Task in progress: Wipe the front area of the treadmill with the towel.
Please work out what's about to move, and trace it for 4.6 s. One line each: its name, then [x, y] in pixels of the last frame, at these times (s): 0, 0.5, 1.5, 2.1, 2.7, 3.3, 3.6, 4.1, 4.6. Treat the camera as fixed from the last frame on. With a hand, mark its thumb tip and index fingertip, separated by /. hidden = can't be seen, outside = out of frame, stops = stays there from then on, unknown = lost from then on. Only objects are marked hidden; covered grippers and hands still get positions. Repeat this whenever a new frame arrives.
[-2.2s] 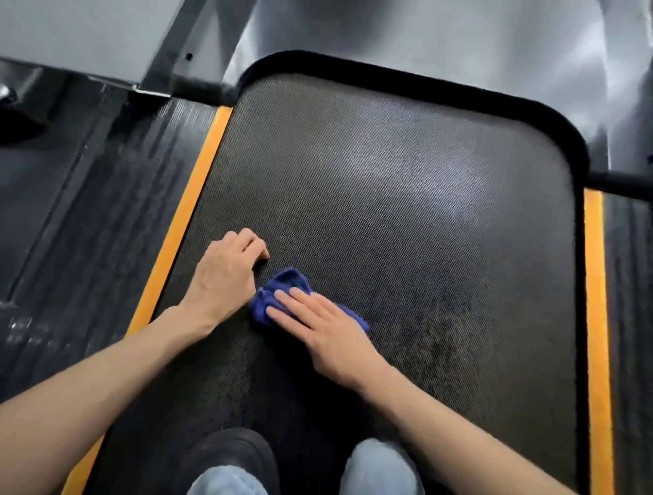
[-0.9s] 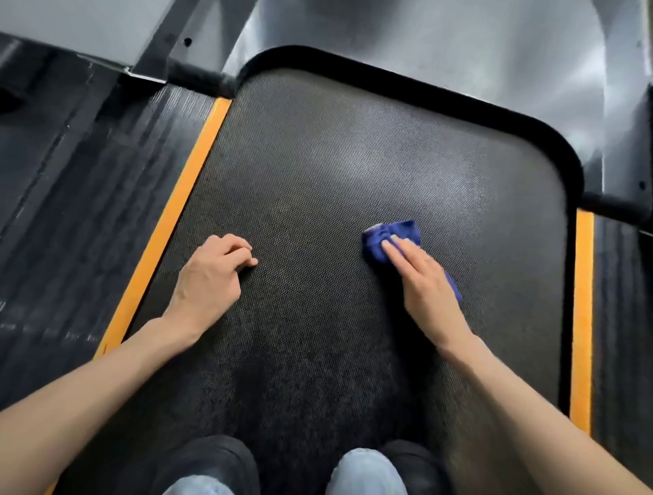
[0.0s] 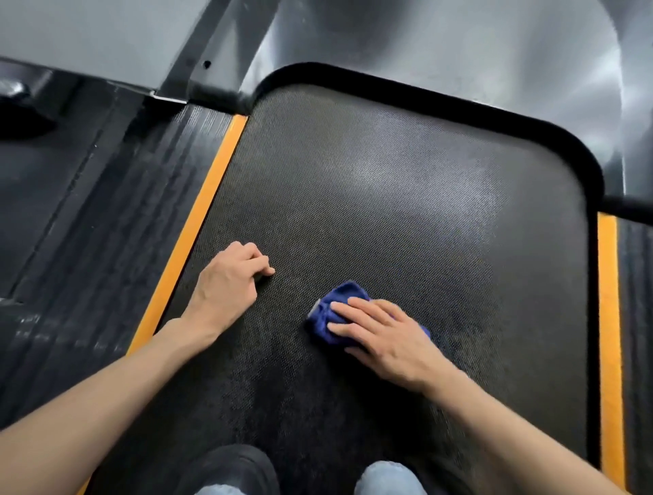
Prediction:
blue towel: [347, 310] [292, 270] [288, 225] [343, 191] [354, 180] [401, 257] [477, 236] [526, 238] [535, 186]
left hand: [251, 271]/[265, 274] [230, 268]/[255, 261] [234, 267]/[253, 277] [305, 246]/[302, 248] [323, 254]/[323, 251] [328, 251]/[328, 249] [336, 256]/[331, 251] [346, 249]/[340, 245] [388, 263]/[385, 264]
right hand: [346, 343]/[334, 319] [309, 298]/[276, 278] [301, 263]/[268, 234] [359, 215]/[336, 191] [362, 208]/[342, 182] [419, 284]/[391, 258] [462, 260]/[461, 227] [507, 258]/[508, 227] [514, 197]/[523, 169]

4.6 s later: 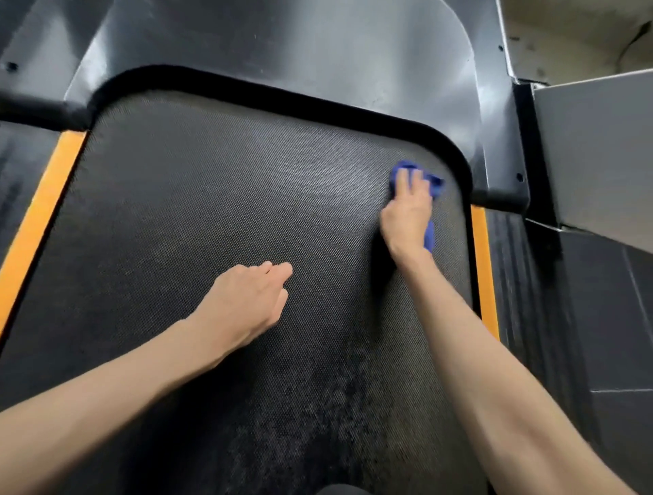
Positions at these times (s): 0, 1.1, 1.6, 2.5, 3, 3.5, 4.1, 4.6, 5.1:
blue towel: [417, 187] [443, 201] [448, 227] [440, 203] [299, 336] [302, 324] [289, 348] [430, 313] [430, 315]
left hand: [277, 288]/[274, 290] [250, 321]/[274, 287] [251, 314]/[276, 281] [235, 322]/[274, 280] [217, 327]/[271, 286] [234, 306]/[282, 266] [232, 309]/[281, 271] [254, 336]/[278, 288] [254, 318]/[284, 275]
right hand: [400, 199]/[406, 170] [441, 233]/[436, 199] [444, 251]/[442, 222] [434, 228]/[428, 199] [286, 372]/[271, 334] [290, 364]/[280, 319] [296, 393]/[271, 352] [439, 359]/[422, 306] [422, 339]/[419, 306]

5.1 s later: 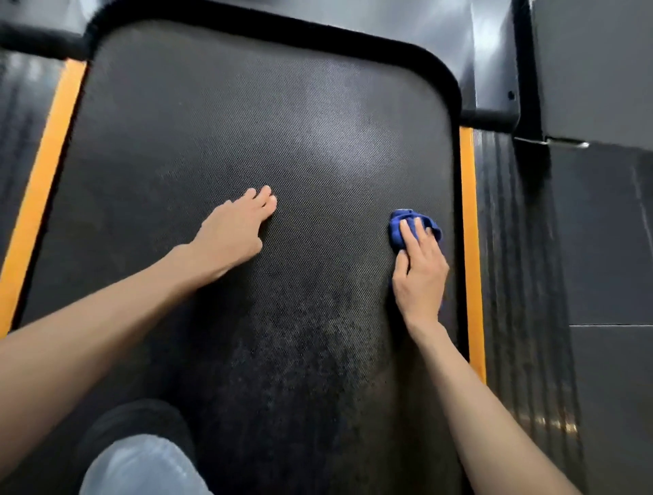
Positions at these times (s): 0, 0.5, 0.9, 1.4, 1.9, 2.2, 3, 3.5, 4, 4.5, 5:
blue towel: [413, 231] [280, 290] [245, 314] [289, 306] [314, 227] [372, 218] [434, 201] [421, 258] [414, 298] [426, 220] [423, 235]
left hand: [249, 229]/[276, 194] [183, 296]/[190, 251] [169, 305]/[187, 254] [232, 286]/[250, 256] [240, 277]/[245, 263] [257, 282]/[250, 260] [260, 293]/[253, 258] [258, 291]/[252, 253] [246, 307]/[244, 269] [252, 300]/[251, 259] [252, 300]/[250, 260]
right hand: [405, 251]/[404, 224] [302, 320]/[277, 291] [251, 349]/[231, 321] [300, 334]/[280, 310] [336, 252]/[310, 230] [367, 244]/[355, 217] [429, 227]/[425, 193] [419, 293]/[411, 256] [407, 332]/[402, 293] [420, 242]/[416, 213] [417, 259]/[412, 229]

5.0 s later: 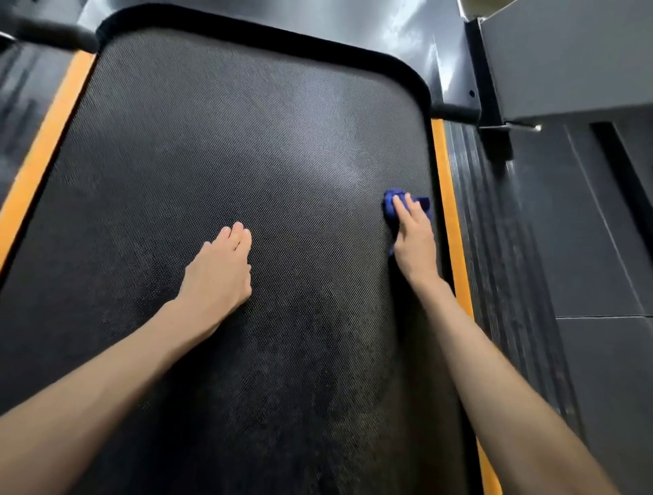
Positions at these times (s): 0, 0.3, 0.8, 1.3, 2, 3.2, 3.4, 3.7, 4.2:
blue towel: [406, 208] [363, 258] [378, 193] [353, 209] [406, 172] [376, 255] [410, 197] [333, 364] [337, 247]
right hand: [402, 230]/[395, 205] [360, 285]/[344, 261] [377, 219]/[366, 190] [369, 235]/[345, 213] [411, 203]/[398, 175] [403, 277]/[369, 258] [395, 227]/[390, 193] [350, 401]/[310, 378] [322, 267]/[318, 239]

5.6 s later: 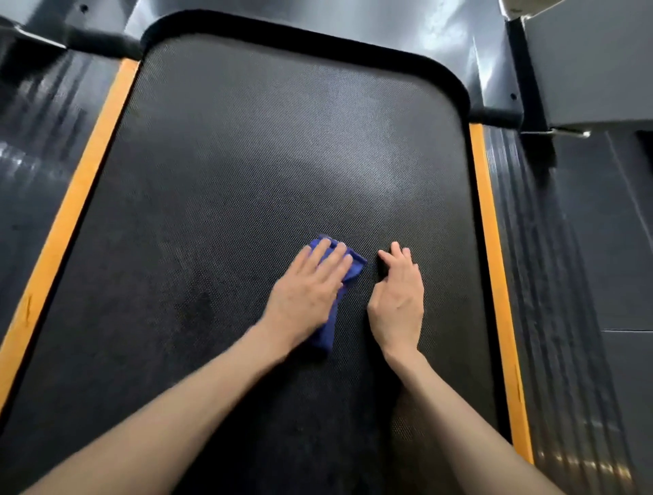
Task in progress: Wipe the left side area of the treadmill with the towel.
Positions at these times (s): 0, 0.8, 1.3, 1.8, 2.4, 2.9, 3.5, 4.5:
blue towel: [333, 274] [202, 219] [224, 255] [164, 193] [196, 161] [162, 154] [156, 225] [173, 320]
left hand: [333, 286]/[337, 262] [206, 230]/[208, 205] [224, 275]/[243, 249] [175, 200]/[172, 174] [201, 173]/[204, 154] [167, 159]/[168, 137] [154, 241]/[156, 206] [166, 356]/[185, 313]
right hand: [388, 283]/[384, 253] [312, 263]/[289, 225] [272, 223]/[272, 193] [269, 222]/[271, 191] [268, 221]/[270, 191] [267, 221]/[267, 190] [266, 220]/[266, 187] [276, 273]/[280, 240]

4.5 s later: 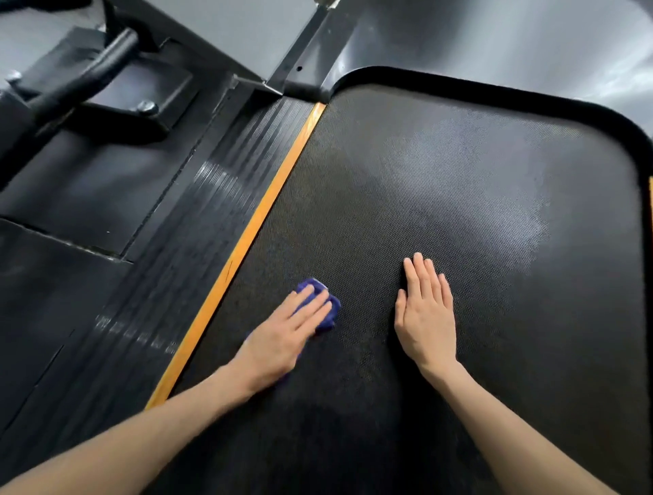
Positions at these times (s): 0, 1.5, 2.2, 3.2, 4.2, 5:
blue towel: [314, 306] [322, 345] [377, 361] [362, 213] [446, 392] [465, 372]
left hand: [304, 333]/[323, 304] [309, 373]/[334, 349] [351, 387]/[384, 365] [359, 221]/[363, 199] [421, 410]/[458, 402] [447, 399]/[486, 388]
right hand: [405, 290]/[413, 261] [405, 292]/[411, 263] [427, 298]/[429, 262] [518, 343]/[535, 317] stops

